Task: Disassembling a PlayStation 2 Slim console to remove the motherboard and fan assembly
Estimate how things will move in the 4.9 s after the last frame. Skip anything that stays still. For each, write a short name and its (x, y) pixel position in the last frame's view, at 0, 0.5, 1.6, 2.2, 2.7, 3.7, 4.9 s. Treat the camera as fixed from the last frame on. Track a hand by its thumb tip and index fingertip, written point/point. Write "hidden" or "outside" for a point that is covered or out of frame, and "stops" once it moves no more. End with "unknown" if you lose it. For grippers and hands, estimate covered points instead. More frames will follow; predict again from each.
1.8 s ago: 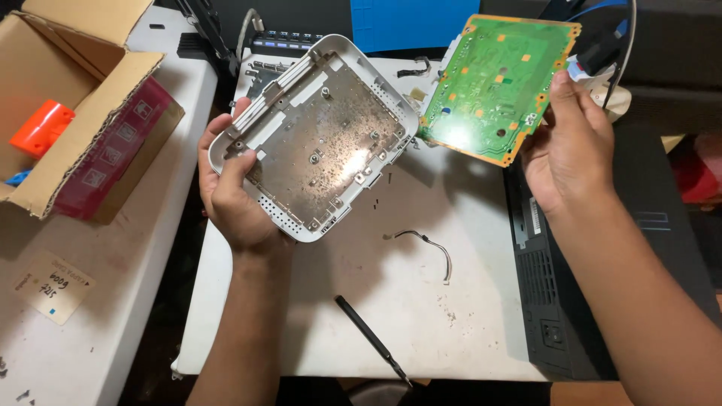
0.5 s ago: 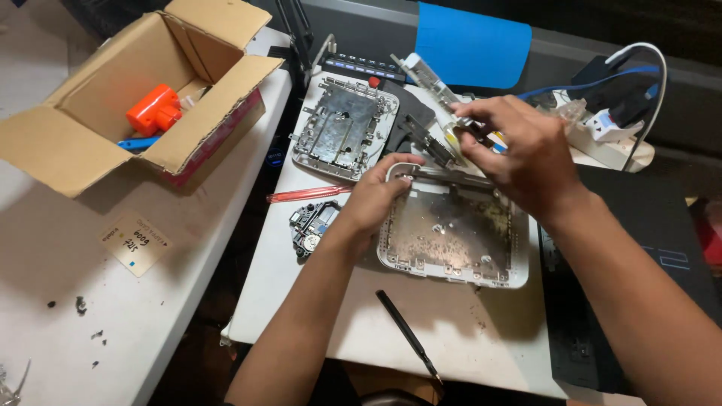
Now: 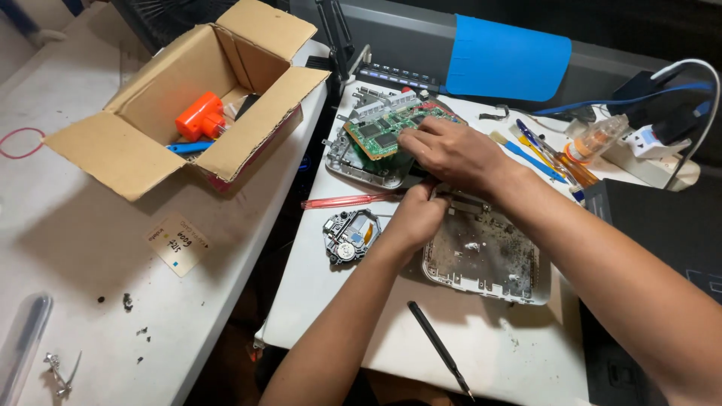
green motherboard: (395, 125) (403, 132) (514, 131) stops
white plastic console shell: (485, 248) (481, 249) (489, 223) (495, 228) (497, 235) (490, 230) (477, 228)
metal shield plate: (483, 250) (477, 252) (475, 225) (481, 231) (482, 237) (547, 181) (520, 211)
left hand: (452, 198)/(453, 194) (450, 197)/(456, 195) (451, 175)/(458, 162) (464, 179)/(473, 165) (463, 178)/(470, 172) (450, 174)/(452, 169) (448, 185)/(459, 174)
right hand: (409, 143)/(405, 139) (428, 164)/(425, 154) (525, 220)/(525, 194) (519, 223)/(536, 205) (529, 223)/(535, 213) (629, 153)/(612, 157) (560, 191)/(566, 168)

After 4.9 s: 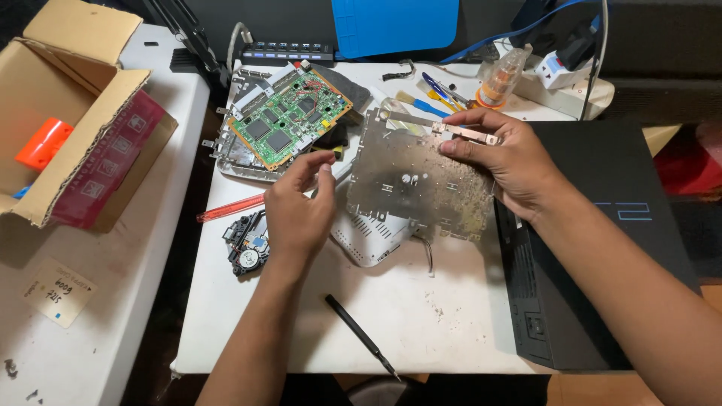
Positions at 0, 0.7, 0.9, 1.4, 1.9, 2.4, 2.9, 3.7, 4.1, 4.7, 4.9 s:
metal shield plate: (423, 175) (314, 119) (300, 119) (288, 119) stops
optical drive laser assembly: (248, 242) (248, 242) (248, 242) (248, 242) (248, 242) (215, 307) (245, 297) (244, 248) (265, 272) (389, 247) (393, 246)
black precision screwdriver: (361, 336) (361, 336) (361, 336) (361, 336) (361, 336) (361, 336) (352, 309) (355, 300) (355, 302) (363, 307) (363, 307)
left hand: (325, 166)/(335, 152) (276, 143)/(273, 135) (256, 149)/(249, 139) (257, 153)/(243, 134) (226, 214)/(222, 203) (275, 273)/(255, 250) (303, 287)/(281, 254) (244, 253)/(252, 240) (253, 249)/(271, 244) (394, 223)/(389, 218) (392, 223)/(387, 210)
right hand: (438, 150)/(445, 122) (450, 122)/(432, 123) (414, 175)/(405, 169) (403, 207)/(391, 202) (417, 185)/(409, 181) (386, 244)/(379, 238) (359, 321)/(354, 304) (356, 316)/(357, 295) (367, 307)/(362, 294) (411, 267)/(410, 257) (408, 266)/(410, 262)

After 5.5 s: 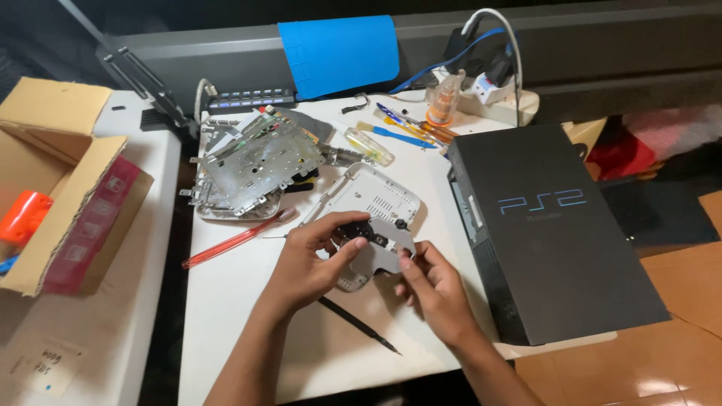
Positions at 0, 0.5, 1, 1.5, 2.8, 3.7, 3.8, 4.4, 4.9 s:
optical drive laser assembly: (378, 247) (367, 252) (377, 269) (378, 261) (383, 338) (383, 326) (385, 325) (381, 314) (382, 312)
black precision screwdriver: (358, 324) (358, 324) (358, 324) (358, 324) (304, 301) (330, 330) (321, 325) (324, 298) (340, 299)
left hand: (362, 242)/(368, 218) (353, 228)/(354, 221) (369, 245)/(364, 243) (361, 259)/(375, 230) (300, 312)/(291, 282) (346, 309)/(340, 304) (337, 302)/(342, 284) (351, 302)/(330, 280) (362, 308)/(342, 285)
right hand: (402, 261)/(400, 262) (387, 245)/(377, 238) (405, 277)/(396, 261) (392, 288)/(406, 239) (403, 357)/(387, 351) (403, 357)/(397, 328) (402, 354)/(399, 329) (403, 341)/(393, 311) (400, 335)/(391, 310)

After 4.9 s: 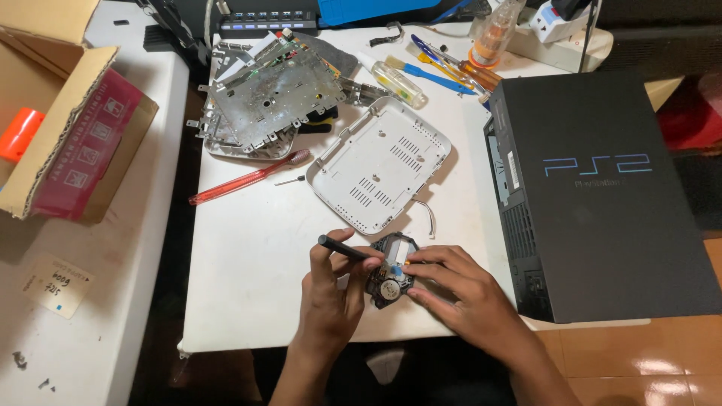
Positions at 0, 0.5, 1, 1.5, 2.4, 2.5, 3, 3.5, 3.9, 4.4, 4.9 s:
black precision screwdriver: (347, 250) (374, 250) (388, 238) (373, 250) (370, 252) (373, 253) (367, 253) (371, 250) (364, 255) (351, 237) (365, 253)
left hand: (370, 262)/(351, 236) (379, 267)/(389, 240) (389, 263)/(387, 216) (370, 259)/(364, 244) (378, 257)/(361, 245) (388, 257)/(365, 248) (368, 266)/(360, 244) (377, 261)/(367, 241) (372, 263)/(358, 244) (366, 254)/(338, 226) (375, 260)/(354, 245)
right hand: (409, 294)/(402, 268) (412, 287)/(406, 269) (411, 289)/(404, 267) (409, 287)/(400, 265) (409, 288)/(400, 264) (410, 289)/(398, 263) (409, 289)/(401, 266) (410, 289)/(399, 265) (413, 289)/(399, 262) (411, 291)/(399, 263) (386, 274)/(385, 260)

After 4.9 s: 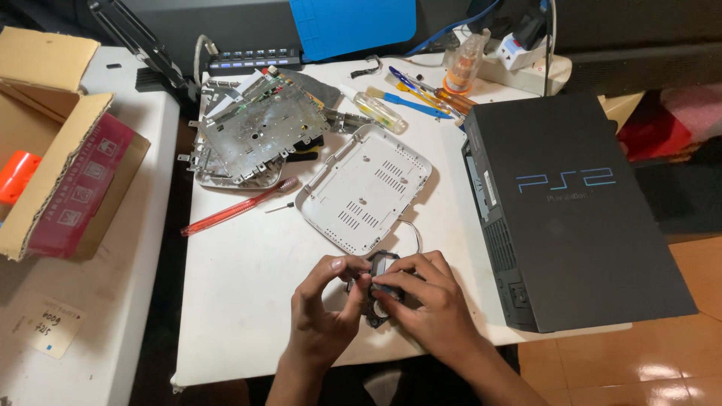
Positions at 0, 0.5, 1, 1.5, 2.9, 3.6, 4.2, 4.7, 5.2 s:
optical drive laser assembly: (381, 286) (379, 282) (380, 286) (382, 287) (382, 287) (383, 286) (383, 287) (398, 280) (404, 272)
black precision screwdriver: (352, 273) (355, 277) (354, 279) (351, 275) (347, 277) (354, 276) (362, 275) (305, 259) (347, 249)
left hand: (364, 279)/(341, 266) (363, 283)/(342, 275) (369, 286)/(344, 275) (366, 281)/(340, 268) (369, 279)/(344, 264) (360, 280)/(348, 273) (367, 279)/(360, 269) (312, 273)/(332, 261) (365, 272)/(369, 265)
right hand: (375, 292)/(374, 278) (373, 290)/(372, 273) (370, 292)/(374, 284) (415, 277)/(389, 272) (411, 271)/(391, 276) (411, 275)/(392, 274) (374, 300)/(380, 274) (427, 284)/(403, 273) (436, 259)/(417, 240)

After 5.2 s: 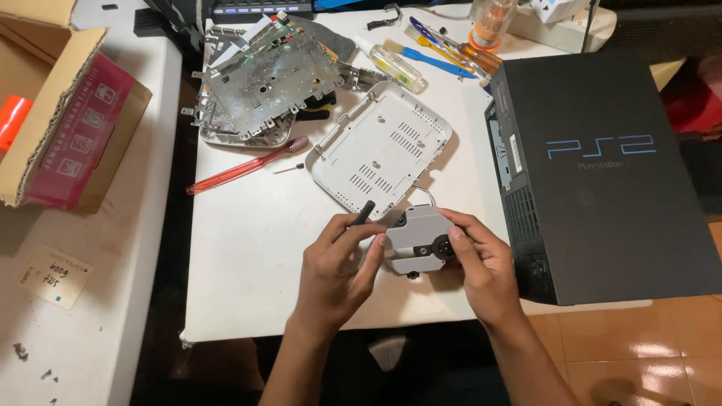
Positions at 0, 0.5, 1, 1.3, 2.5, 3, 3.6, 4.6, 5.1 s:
white plastic console shell: (379, 150) (379, 150) (379, 150) (379, 150) (379, 150) (379, 150) (379, 150) (455, 124) (566, 134)
optical drive laser assembly: (420, 241) (404, 278) (405, 268) (405, 270) (405, 270) (404, 271) (408, 269) (408, 275) (408, 275)
black precision screwdriver: (362, 215) (325, 219) (338, 231) (354, 230) (386, 233) (383, 242) (389, 246) (381, 242) (373, 242)
left hand: (380, 239)/(385, 232) (336, 235)/(305, 187) (354, 236)/(332, 213) (366, 244)/(357, 216) (393, 237)/(391, 213) (397, 243)/(385, 229) (392, 248)/(395, 235) (377, 253)/(377, 236) (375, 253)/(367, 231)
right hand: (455, 230)/(436, 209) (416, 247)/(405, 235) (397, 278)/(403, 221) (395, 268)/(398, 242) (393, 265)/(395, 241) (392, 266)/(393, 245) (392, 266)/(393, 244) (497, 214)/(476, 200) (641, 200)/(607, 196)

